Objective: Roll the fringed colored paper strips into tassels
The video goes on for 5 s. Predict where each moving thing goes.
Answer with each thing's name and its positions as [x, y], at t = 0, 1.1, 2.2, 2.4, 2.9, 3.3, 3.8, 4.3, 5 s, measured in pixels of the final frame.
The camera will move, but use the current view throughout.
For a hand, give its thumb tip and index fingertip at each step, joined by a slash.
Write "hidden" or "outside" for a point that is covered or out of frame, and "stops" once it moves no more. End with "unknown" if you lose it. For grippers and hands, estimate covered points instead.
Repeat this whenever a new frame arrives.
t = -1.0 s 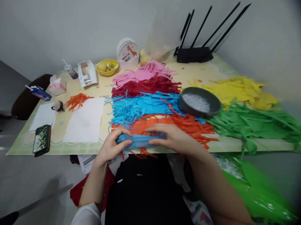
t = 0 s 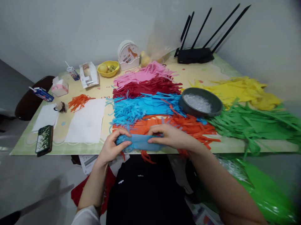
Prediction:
blue fringed paper strip: [140, 142] [144, 135] [144, 135] [144, 135] [142, 137] [144, 137] [145, 136] [142, 143] [144, 145]
left hand: [130, 142]/[129, 137] [133, 132]/[136, 132] [133, 134]/[134, 134] [130, 135]/[133, 136] [133, 136]/[129, 136] [134, 138]/[133, 139] [134, 137]/[137, 136] [135, 142]/[138, 141] [137, 145]/[145, 143]
right hand: [147, 141]/[147, 139] [156, 133]/[153, 132] [157, 135]/[154, 133] [158, 136]/[153, 135] [153, 140]/[151, 135] [155, 137]/[153, 136] [156, 137]/[152, 135] [156, 148]/[151, 148] [145, 148]/[143, 152]

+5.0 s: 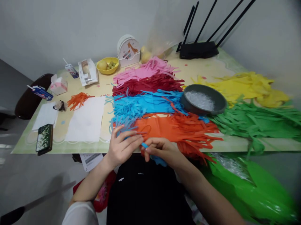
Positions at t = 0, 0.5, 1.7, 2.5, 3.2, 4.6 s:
blue fringed paper strip: [143, 145] [149, 135] [140, 148] [142, 144] [142, 149] [139, 149]
left hand: [136, 144]/[144, 142] [148, 135]/[151, 133] [142, 129]/[143, 134] [146, 132]/[148, 134] [143, 134]/[145, 135] [142, 137]/[138, 134]
right hand: [144, 148]/[143, 152] [149, 138]/[146, 136] [197, 97]/[194, 98] [148, 131]/[142, 125] [144, 133]/[138, 129] [141, 134]/[141, 135]

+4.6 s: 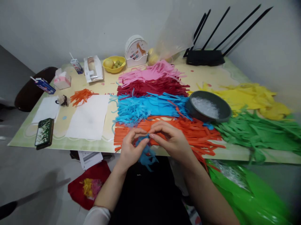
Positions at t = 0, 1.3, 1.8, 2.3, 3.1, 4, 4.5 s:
blue fringed paper strip: [146, 150] [140, 150] [71, 97] [81, 98] stops
dark red fringed paper strip: hidden hidden hidden [151, 84] [154, 86] [154, 83] [125, 69]
left hand: [149, 138]/[145, 135] [136, 135]/[134, 134] [89, 94]/[90, 96] [150, 89]/[151, 91] [151, 92]/[150, 91] [147, 84]/[148, 84] [102, 49]/[100, 51]
right hand: [149, 135]/[149, 136] [156, 130]/[154, 130] [157, 121]/[153, 120] [152, 90]/[153, 88] [158, 92]/[159, 89] [150, 94]/[150, 91] [150, 85]/[151, 82]

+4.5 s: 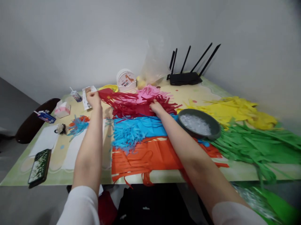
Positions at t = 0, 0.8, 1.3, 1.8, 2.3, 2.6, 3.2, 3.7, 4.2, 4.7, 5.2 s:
dark red fringed paper strip: [118, 98] [129, 155] [150, 169] [149, 166] [147, 167] [149, 166] [149, 166] [150, 166] [150, 165] [149, 163] [149, 168]
left hand: [97, 86]/[96, 87] [118, 152]/[120, 145] [130, 162]/[140, 157] [125, 169]/[139, 172] [126, 174]/[135, 172] [138, 166]/[137, 159] [139, 163]/[140, 164] [136, 164]/[138, 172] [141, 164]/[137, 166] [136, 165]/[141, 166] [143, 167]/[143, 167]
right hand: [142, 109]/[143, 106] [142, 151]/[134, 148] [168, 163]/[157, 158] [171, 165]/[162, 171] [177, 167]/[162, 176] [172, 167]/[160, 175] [160, 164]/[161, 166] [169, 166]/[163, 172] [160, 163]/[160, 161] [163, 164]/[157, 164] [159, 168]/[155, 168]

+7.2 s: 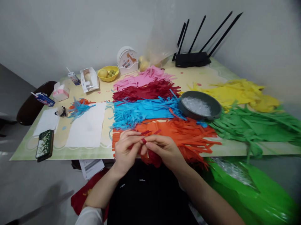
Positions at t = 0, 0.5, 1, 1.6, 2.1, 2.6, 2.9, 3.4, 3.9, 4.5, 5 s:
dark red fringed paper strip: [146, 144] [145, 142] [127, 142] [141, 146] [141, 147] [139, 148] [137, 148] [137, 146] [140, 147] [142, 148] [142, 149]
left hand: [141, 140]/[145, 140] [139, 131]/[143, 130] [116, 125]/[119, 123] [140, 131]/[140, 130] [139, 131]/[139, 130] [138, 133]/[138, 132] [139, 135]/[139, 134] [138, 135]/[140, 136] [137, 134]/[138, 136] [138, 137]/[140, 137] [137, 136]/[137, 138]
right hand: [145, 144]/[141, 145] [161, 125]/[156, 125] [183, 105]/[192, 107] [146, 128]/[143, 128] [140, 132]/[141, 135] [141, 134]/[144, 141] [142, 135]/[145, 143] [140, 135]/[141, 135] [138, 137]/[140, 136] [139, 137]/[139, 135] [136, 137]/[136, 133]

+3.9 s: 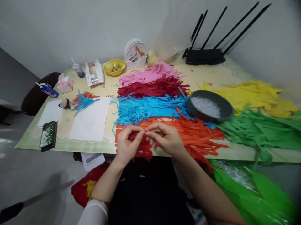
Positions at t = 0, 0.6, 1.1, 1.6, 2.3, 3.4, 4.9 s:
dark red fringed paper strip: [142, 144] [144, 145] [145, 146] [146, 145] [143, 143] [80, 107] [80, 107]
left hand: [143, 131]/[144, 132] [143, 133]/[145, 133] [143, 133]/[142, 135] [145, 133]/[143, 133] [140, 131]/[135, 133] [134, 78]/[135, 79] [151, 76]/[149, 77]
right hand: [144, 133]/[146, 132] [144, 133]/[145, 132] [142, 134]/[142, 130] [144, 131]/[143, 129] [143, 125]/[142, 128] [157, 74]/[157, 76] [156, 76]/[158, 75]

